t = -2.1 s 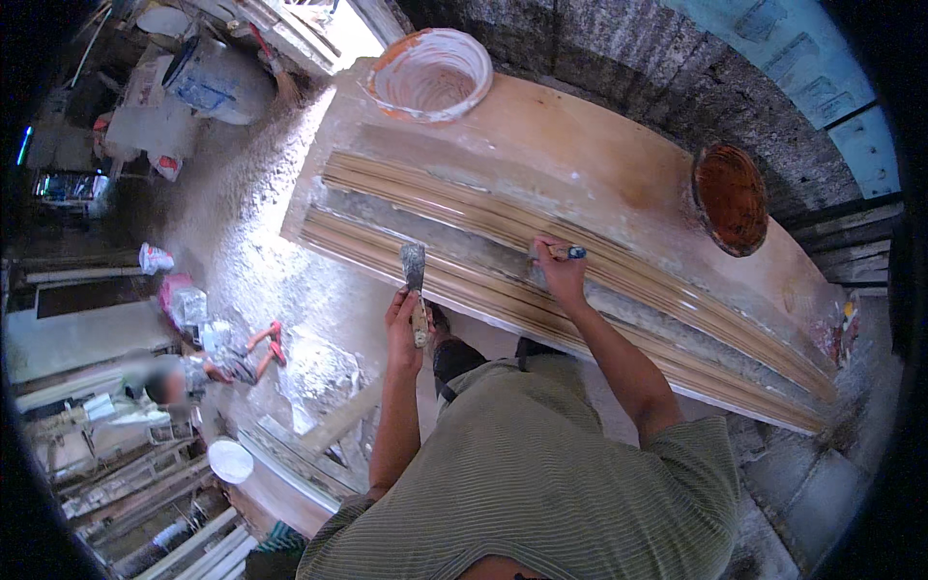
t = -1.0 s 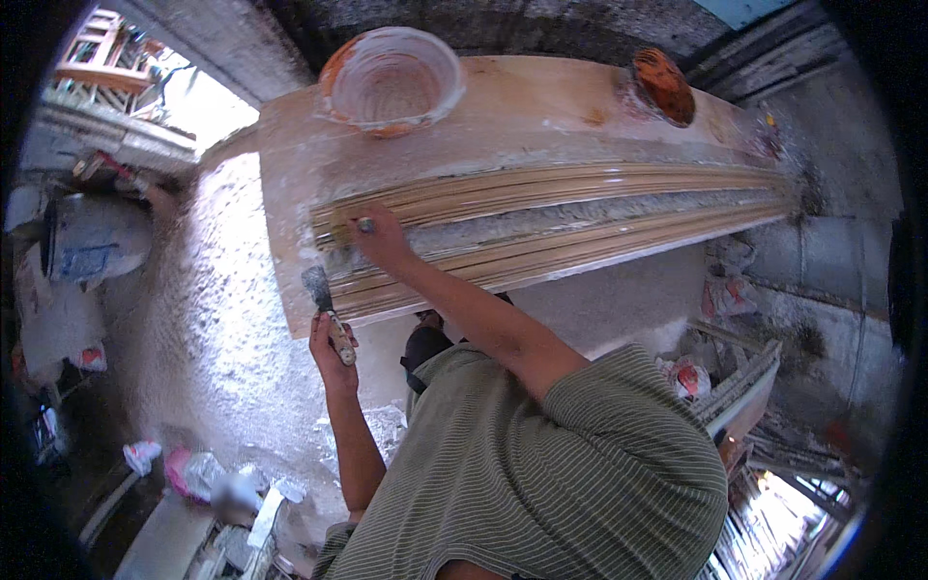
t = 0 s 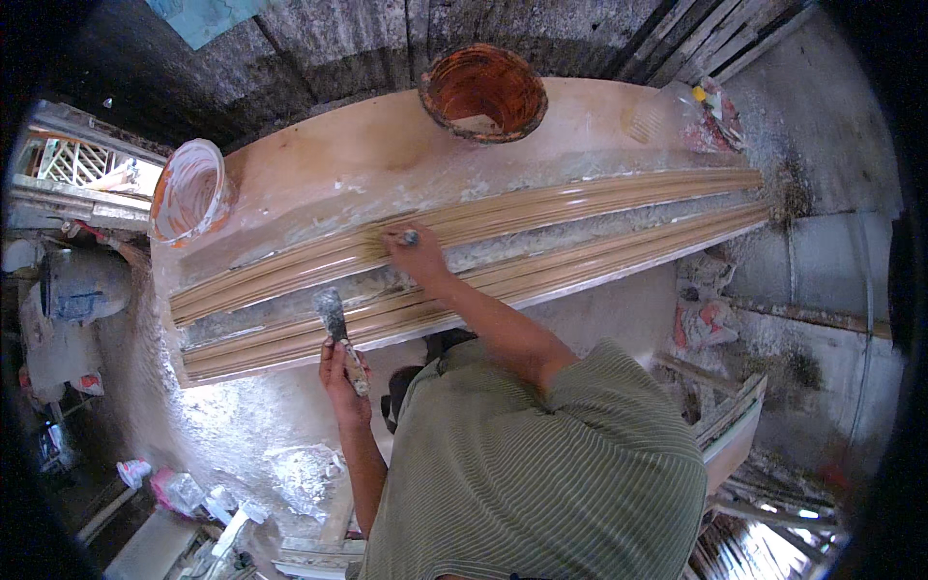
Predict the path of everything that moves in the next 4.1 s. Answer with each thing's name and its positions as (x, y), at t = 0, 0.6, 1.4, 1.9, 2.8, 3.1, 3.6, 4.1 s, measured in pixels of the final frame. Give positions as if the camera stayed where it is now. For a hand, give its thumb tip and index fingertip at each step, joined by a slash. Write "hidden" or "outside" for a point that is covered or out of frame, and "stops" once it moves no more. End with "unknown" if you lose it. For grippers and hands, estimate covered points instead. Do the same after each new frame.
metal putty knife: (342, 341) (522, 346) (692, 203) (694, 207) (568, 331) (487, 362) (311, 395) (244, 394)
blue-handled paintbrush: (402, 236) (613, 190) (745, 183) (743, 171) (603, 147) (530, 148) (315, 223) (200, 280)
left hand: (338, 345)/(338, 337) (520, 351)/(518, 349) (695, 201)/(688, 205) (701, 212)/(690, 211) (576, 334)/(567, 326) (490, 365)/(484, 355) (314, 398)/(314, 390) (242, 396)/(246, 393)
right hand: (386, 240)/(391, 230) (610, 189)/(612, 186) (742, 179)/(744, 179) (739, 168)/(739, 166) (593, 149)/(593, 151) (514, 154)/(509, 152) (306, 237)/(304, 235) (194, 289)/(198, 285)

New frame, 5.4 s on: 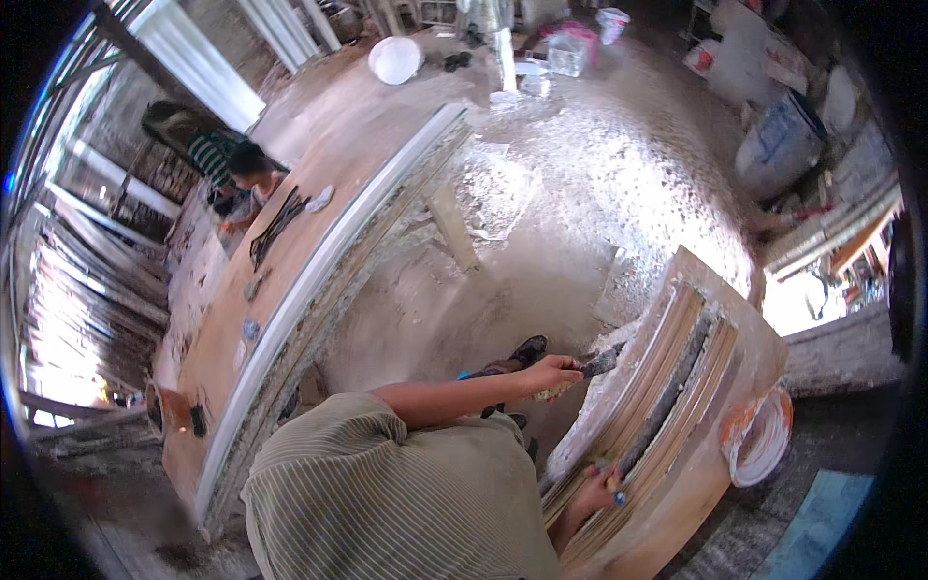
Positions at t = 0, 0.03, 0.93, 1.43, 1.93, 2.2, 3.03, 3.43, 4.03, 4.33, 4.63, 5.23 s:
metal putty knife: (581, 371) (578, 363) (604, 263) (660, 271) (696, 228) (712, 255) (681, 385) (612, 464) (545, 579) outside outside outside
blue-handled paintbrush: (610, 483) (618, 466) (585, 457) (593, 438) (672, 286) (582, 452) (551, 488) (514, 548) (515, 554) (482, 579) outside outside
left hand: (581, 376)/(581, 378) (578, 370)/(579, 371) (604, 257)/(601, 262) (664, 265)/(659, 270) (699, 225)/(693, 230) (716, 252)/(710, 255) (687, 384)/(679, 381) (620, 466)/(616, 460) outside/(544, 577) outside outside outside
right hand: (608, 471)/(607, 469) (618, 455)/(617, 453) (591, 450)/(591, 450) (601, 433)/(606, 433) (672, 286)/(676, 289) (590, 449)/(591, 451) (556, 491)/(552, 496) (499, 552)/(499, 554) (520, 547)/(516, 546) (481, 573)/(478, 572) outside outside

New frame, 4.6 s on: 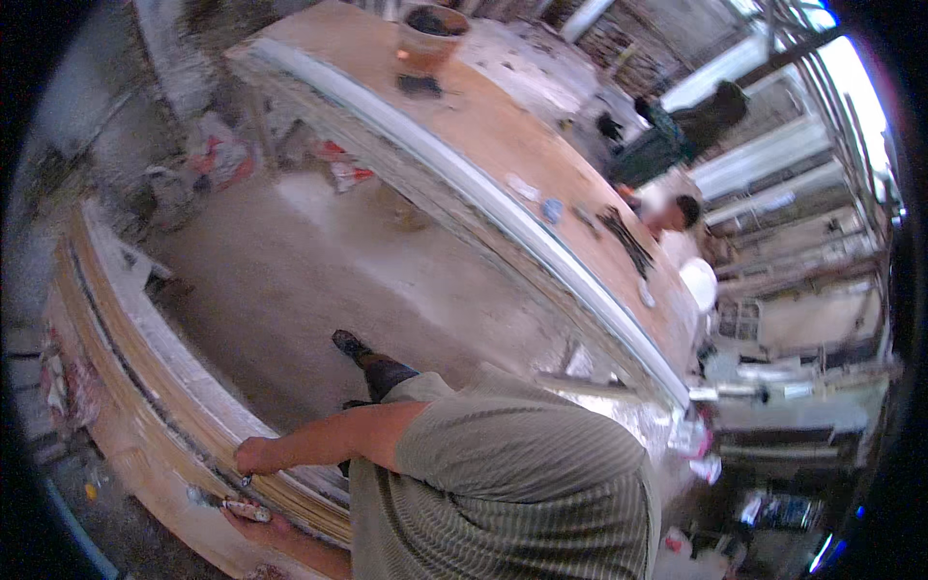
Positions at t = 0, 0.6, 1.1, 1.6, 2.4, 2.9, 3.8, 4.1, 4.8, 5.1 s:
metal putty knife: (226, 505) (185, 446) (110, 380) (122, 369) (126, 303) (141, 313) (140, 307) stops
blue-handled paintbrush: (245, 477) (177, 397) (122, 269) (87, 199) (74, 244) (69, 274) (80, 272) (80, 275) (111, 282) (94, 230)
left hand: (223, 505)/(229, 494) (184, 452)/(189, 446) (108, 386)/(114, 384) (121, 363)/(128, 371) (122, 297)/(127, 305) (135, 309)/(140, 318) (135, 302)/(140, 310) (134, 301)/(138, 310) (140, 299)/(145, 308) (141, 300)/(146, 307)
right hand: (255, 463)/(255, 460) (181, 390)/(178, 391) (124, 271)/(119, 273) (85, 228)/(85, 229) (66, 286)/(67, 288) (65, 295)/(68, 296) (74, 280)/(76, 283) (74, 283)/(77, 282) (113, 288)/(114, 289) (95, 240)/(95, 237)

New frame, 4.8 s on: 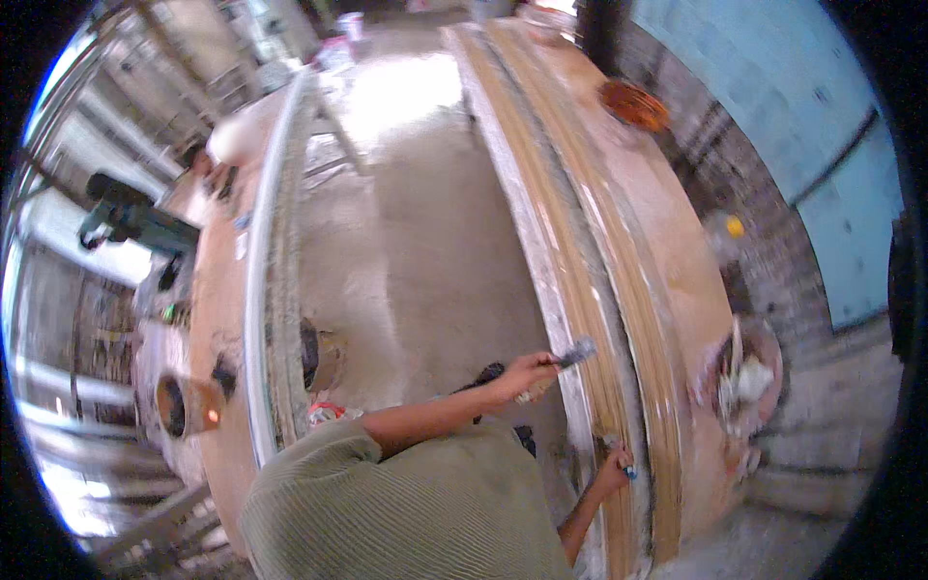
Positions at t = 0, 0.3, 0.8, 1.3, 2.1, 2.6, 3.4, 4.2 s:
metal putty knife: (555, 365) (557, 373) (585, 399) (564, 398) (479, 214) (449, 121) (427, 51) (420, 52)
blue-handled paintbrush: (618, 452) (618, 524) (609, 541) (616, 567) (586, 279) (529, 137) (487, 54) (462, 46)
left hand: (553, 369)/(557, 364) (553, 368)/(555, 366) (586, 399)/(586, 393) (563, 401)/(562, 396) (476, 213)/(480, 217) (448, 119)/(451, 125) (426, 50)/(429, 54) (419, 50)/(419, 54)
right hand: (616, 443)/(619, 445) (621, 512)/(623, 519) (614, 541)/(614, 544) (622, 556)/(621, 560) (577, 266)/(579, 269) (521, 130)/(523, 133) (478, 53)/(482, 54) (459, 45)/(462, 47)

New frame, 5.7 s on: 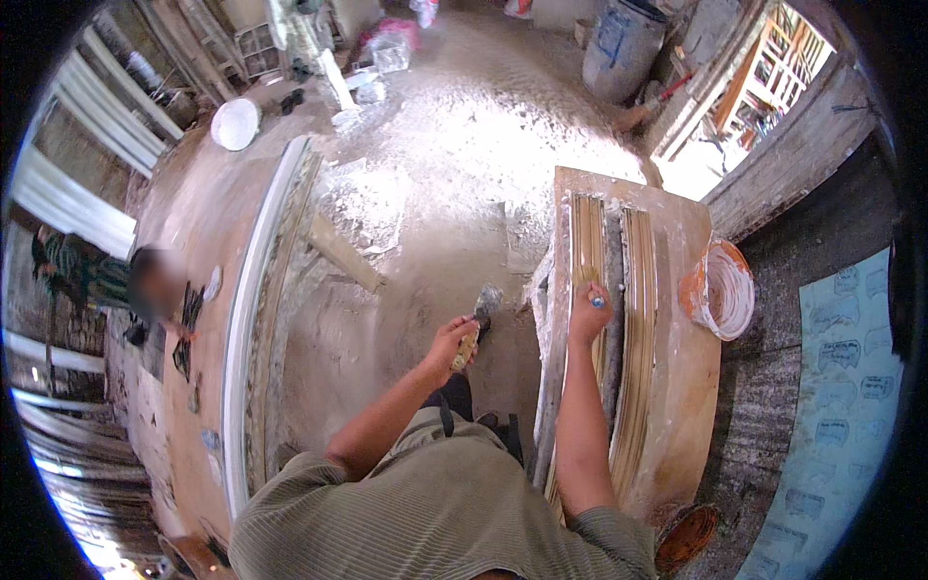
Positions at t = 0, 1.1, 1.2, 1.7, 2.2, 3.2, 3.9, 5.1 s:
metal putty knife: (476, 325) (407, 567) (412, 576) outside outside outside (485, 548) (483, 293)
blue-handled paintbrush: (593, 291) (541, 579) outside outside outside outside (544, 578) (602, 352)
left hand: (475, 325)/(477, 326) (407, 575)/(412, 570) outside/(412, 577) outside outside outside (487, 554)/(486, 547) (483, 290)/(482, 291)
right hand: (590, 285)/(593, 286) (543, 579)/(545, 579) outside outside outside outside (545, 572)/(548, 568) (600, 335)/(601, 335)

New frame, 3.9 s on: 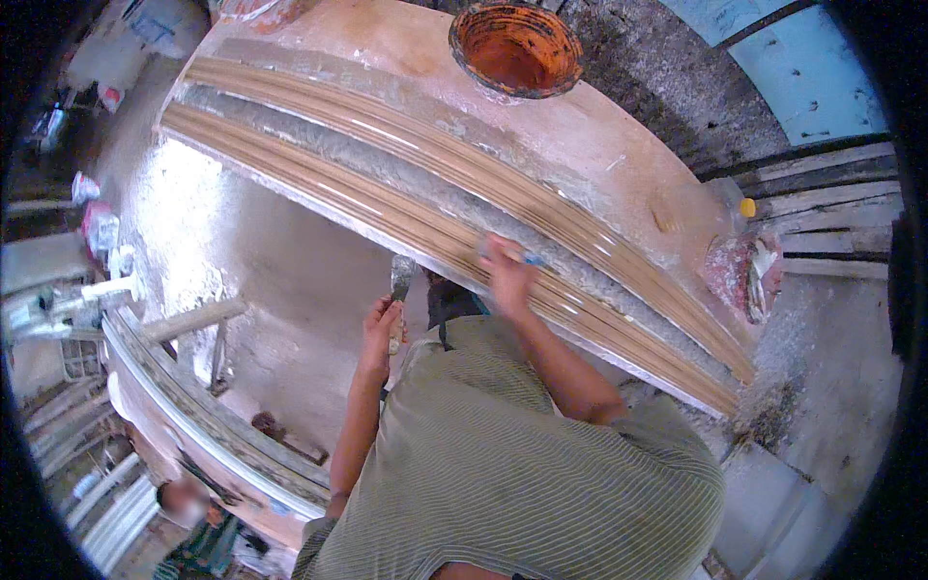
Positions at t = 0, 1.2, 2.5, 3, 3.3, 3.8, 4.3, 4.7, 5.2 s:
metal putty knife: (397, 302) (177, 208) (185, 77) (227, 86) (284, 120) (450, 223) (590, 183) (587, 221) (595, 182)
blue-handled paintbrush: (509, 252) (251, 113) (315, 303) (269, 344) (278, 383) (346, 387) (396, 452) (642, 341) (602, 201)
left hand: (399, 302)/(400, 299) (172, 208)/(175, 208) (173, 74)/(177, 79) (205, 86)/(212, 89) (262, 121)/(269, 129) (438, 233)/(441, 234) (600, 189)/(597, 192) (587, 222)/(590, 228) (576, 214)/(578, 205)
right hand: (495, 246)/(496, 240) (240, 113)/(244, 111) (307, 314)/(313, 307) (259, 350)/(267, 346) (270, 391)/(277, 387) (337, 386)/(345, 384) (401, 457)/(407, 453) (638, 352)/(643, 344) (594, 211)/(590, 197)

